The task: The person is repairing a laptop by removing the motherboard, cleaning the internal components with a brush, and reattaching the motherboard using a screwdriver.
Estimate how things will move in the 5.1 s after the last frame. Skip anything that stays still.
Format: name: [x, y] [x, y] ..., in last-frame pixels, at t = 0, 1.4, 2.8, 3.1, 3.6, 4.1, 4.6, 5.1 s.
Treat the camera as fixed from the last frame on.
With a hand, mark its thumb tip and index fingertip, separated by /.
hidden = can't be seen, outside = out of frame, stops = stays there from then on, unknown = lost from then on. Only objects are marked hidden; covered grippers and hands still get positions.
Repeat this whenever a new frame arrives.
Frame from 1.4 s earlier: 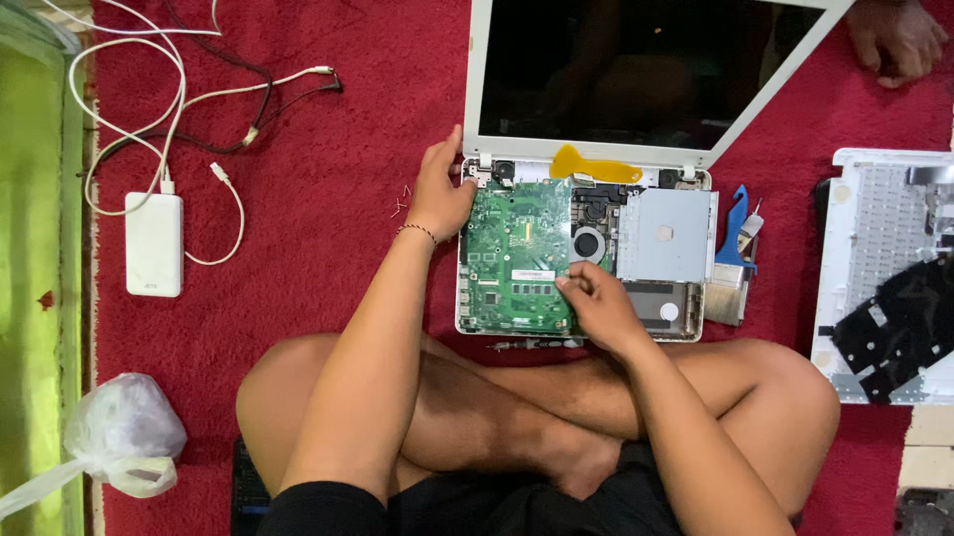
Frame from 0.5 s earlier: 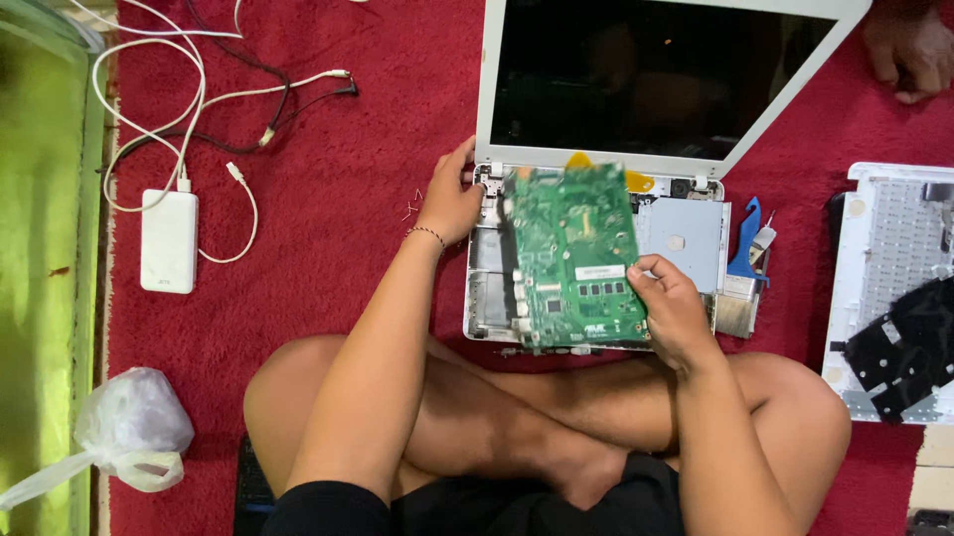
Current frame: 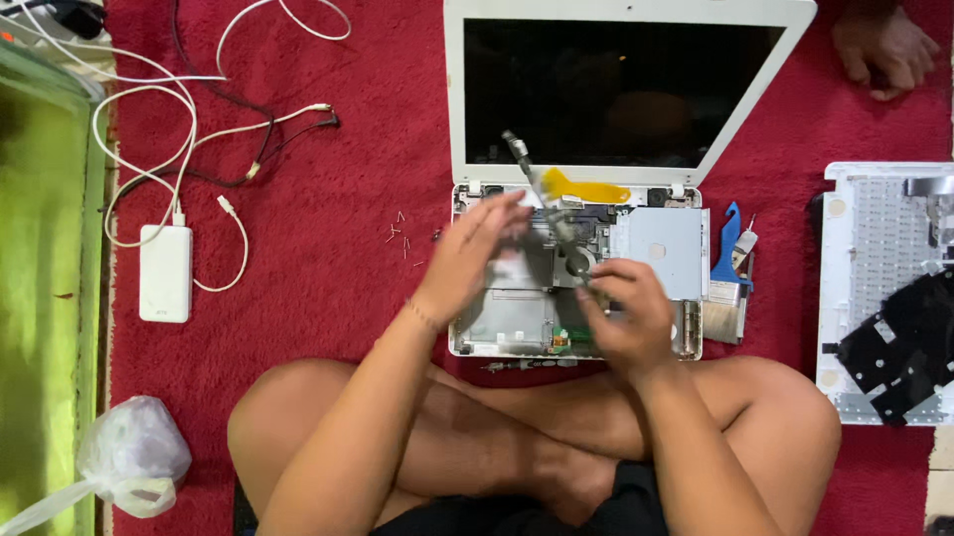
green laptop motherboard: [549, 211] [552, 292] [521, 275] [520, 281] stops
black and silver screwdriver: [531, 365] [531, 365] [521, 375] [544, 352] [565, 278] [567, 259] [559, 263] [540, 258]
small metal heatsink plate: hidden [526, 300] [511, 264] stops
left hand: [502, 210]/[526, 191] [507, 270]/[516, 234] [492, 265]/[487, 254] [495, 275]/[476, 258] [505, 277]/[470, 261] stops
right hand: [578, 290]/[591, 287] [599, 253]/[590, 259] [527, 384]/[532, 371] [553, 355]/[553, 332] [577, 275]/[574, 257] [577, 252]/[582, 248] [566, 254]/[574, 251] [543, 257]/[549, 246]

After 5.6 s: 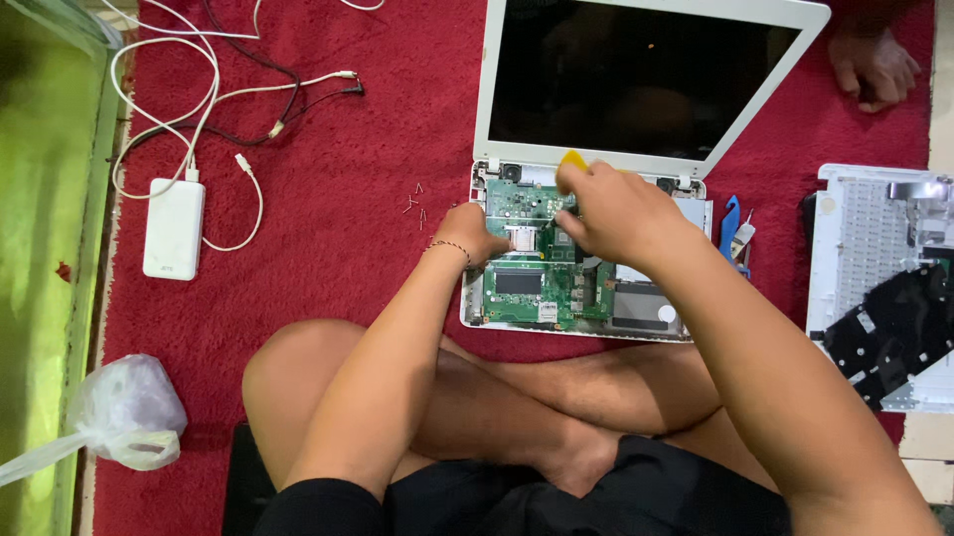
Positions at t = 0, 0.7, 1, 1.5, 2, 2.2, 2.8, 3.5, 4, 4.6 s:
black and silver screwdriver: [571, 210] [570, 215] [569, 211] [568, 215] [582, 203] [578, 202] [540, 238] [536, 238] [533, 236] [505, 242]
left hand: [511, 251]/[483, 238] [495, 235]/[482, 236] [488, 235]/[477, 233] [483, 235]/[473, 229] [517, 229]/[525, 223] [490, 222]/[488, 224] [445, 240]/[443, 240] [448, 251]/[445, 244] [481, 229]/[482, 229] [489, 236]/[486, 224]
right hand: [566, 213]/[568, 195] [571, 228]/[562, 187] [564, 210]/[562, 187] [567, 216]/[571, 198] [587, 207]/[594, 199] [579, 204]/[588, 197] [536, 242]/[546, 235] [529, 241]/[540, 237] [526, 241]/[536, 235] [517, 262]/[509, 257]

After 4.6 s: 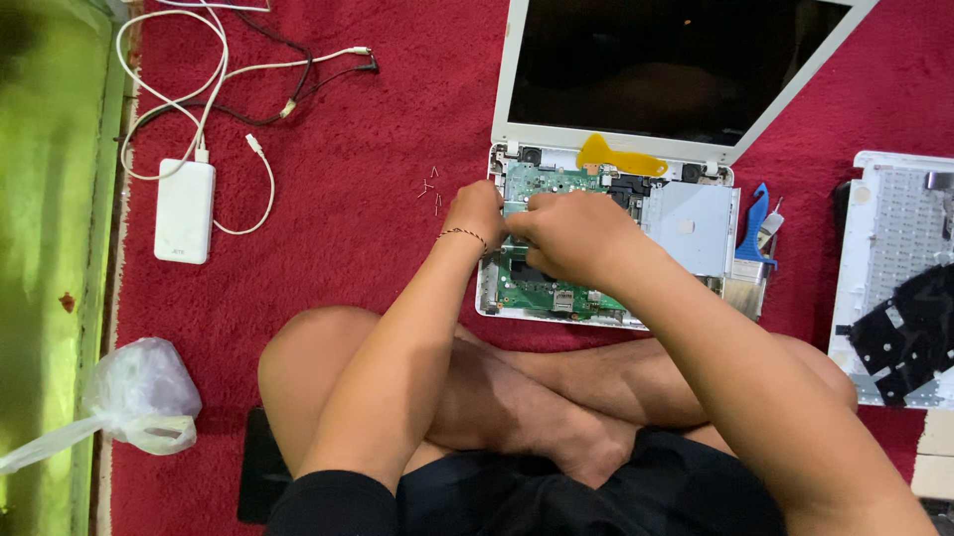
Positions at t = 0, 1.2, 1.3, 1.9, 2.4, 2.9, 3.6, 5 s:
black and silver screwdriver: [525, 228] hidden hidden [523, 220] [534, 223] [577, 217] [607, 229] [587, 235]
left hand: [504, 221]/[501, 208] [509, 235]/[502, 215] [510, 239]/[506, 223] [517, 241]/[510, 228] [516, 241]/[521, 237] [512, 234]/[509, 236] [462, 228]/[456, 225] [457, 214]/[452, 214]
right hand: [536, 250]/[528, 244] [528, 232]/[513, 212] [530, 244]/[513, 219] [539, 226]/[524, 205] [540, 231]/[544, 218] [573, 216]/[588, 215] [608, 227]/[618, 223] [591, 235]/[608, 228]

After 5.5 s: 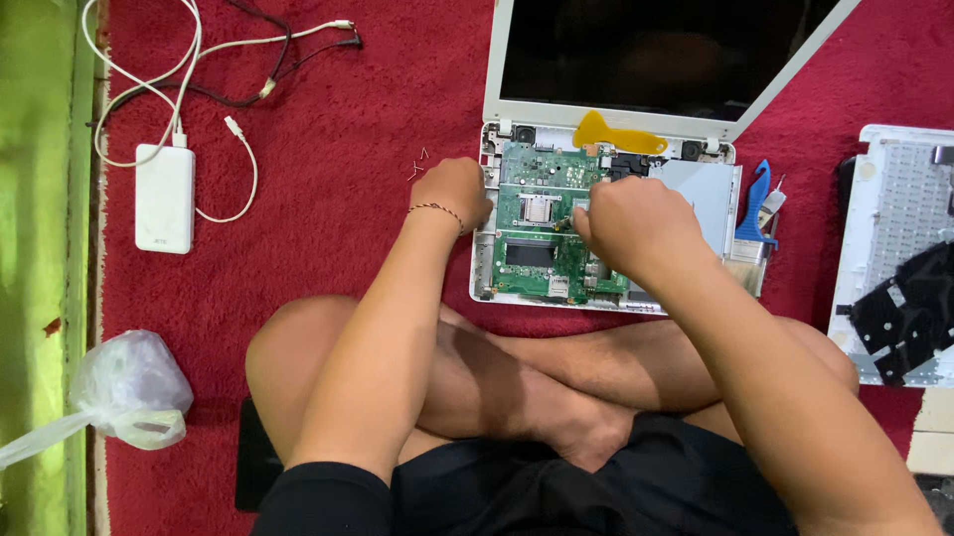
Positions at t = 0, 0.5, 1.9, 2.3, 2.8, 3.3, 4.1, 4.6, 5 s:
black and silver screwdriver: [580, 219] [571, 218] [584, 218] [590, 217] [597, 195] [571, 183] [554, 184] [541, 184] [531, 185]
left hand: [483, 204]/[472, 201] [508, 212]/[503, 200] [537, 220]/[546, 219] [539, 224]/[544, 218] [532, 210]/[531, 205] [455, 205]/[448, 202] [441, 192]/[443, 191] [458, 202]/[455, 205] [484, 193]/[485, 197]
right hand: [585, 213]/[610, 220] [579, 214]/[574, 194] [587, 233]/[576, 182] [593, 218]/[601, 214] [594, 193]/[609, 190] [569, 185]/[579, 184] [555, 191]/[565, 186] [544, 184]/[556, 179] [517, 185]/[520, 158]

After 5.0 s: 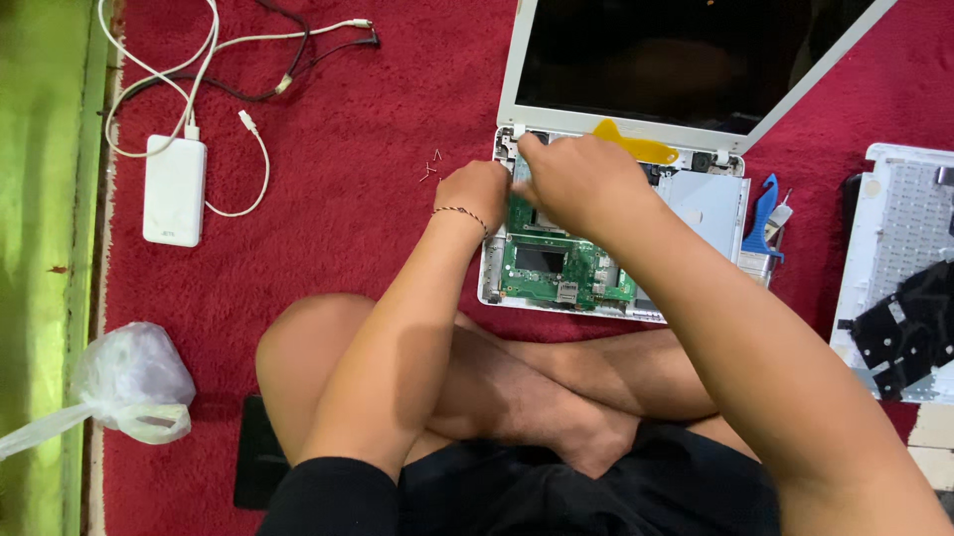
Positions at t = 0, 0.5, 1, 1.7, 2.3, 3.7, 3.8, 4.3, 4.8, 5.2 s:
black and silver screwdriver: [548, 187] [535, 187] [544, 189] [560, 185] [661, 196] [676, 219] [676, 220] [675, 230] stops
blue-handled paintbrush: [763, 239] [763, 239] [763, 239] [763, 239] [763, 239] [763, 239] [763, 239] [762, 247] [836, 199] [727, 210]
small metal heatsink plate: [544, 219] [544, 219] [544, 219] [544, 219] [544, 219] [559, 214] [562, 212] [649, 243] [635, 228] [598, 197]
left hand: [496, 194]/[496, 198] [511, 195]/[520, 194] [515, 199]/[524, 198] [520, 198]/[525, 197] [481, 192]/[482, 199] [539, 224]/[546, 208] [541, 226]/[545, 202] [611, 251]/[630, 219] [600, 221]/[624, 212] [589, 221]/[594, 181]
right hand: [533, 187]/[537, 161] [549, 190]/[550, 160] [547, 192]/[549, 162] [561, 191]/[565, 180] [679, 201]/[684, 193] [662, 237]/[683, 224] [661, 238]/[682, 225] [764, 258]/[780, 245] [811, 219]/[842, 211] [693, 207]/[738, 201]

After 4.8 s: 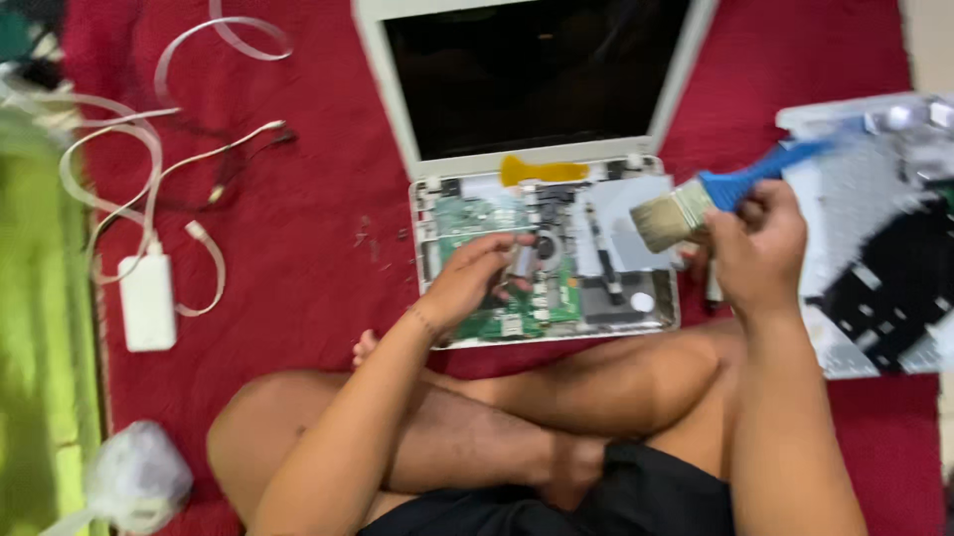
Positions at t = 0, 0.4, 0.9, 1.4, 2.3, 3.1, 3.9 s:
blue-handled paintbrush: [726, 189] [594, 231] [631, 222] [577, 241] [596, 211] [525, 266] [465, 343]
small metal heatsink plate: [523, 262] [476, 241] [489, 235] [482, 247] [473, 228] [436, 292] [431, 278]
left hand: [509, 257]/[534, 242] [498, 260]/[498, 220] [499, 261]/[494, 232] [490, 266]/[492, 243] [483, 236]/[484, 218] [448, 301]/[451, 293] [438, 268]/[445, 258]
right hand: [713, 212]/[741, 199] [568, 232]/[606, 219] [606, 219]/[641, 211] [559, 253]/[572, 230] [574, 212]/[597, 200] [518, 278]/[515, 268] [471, 354]/[459, 349]

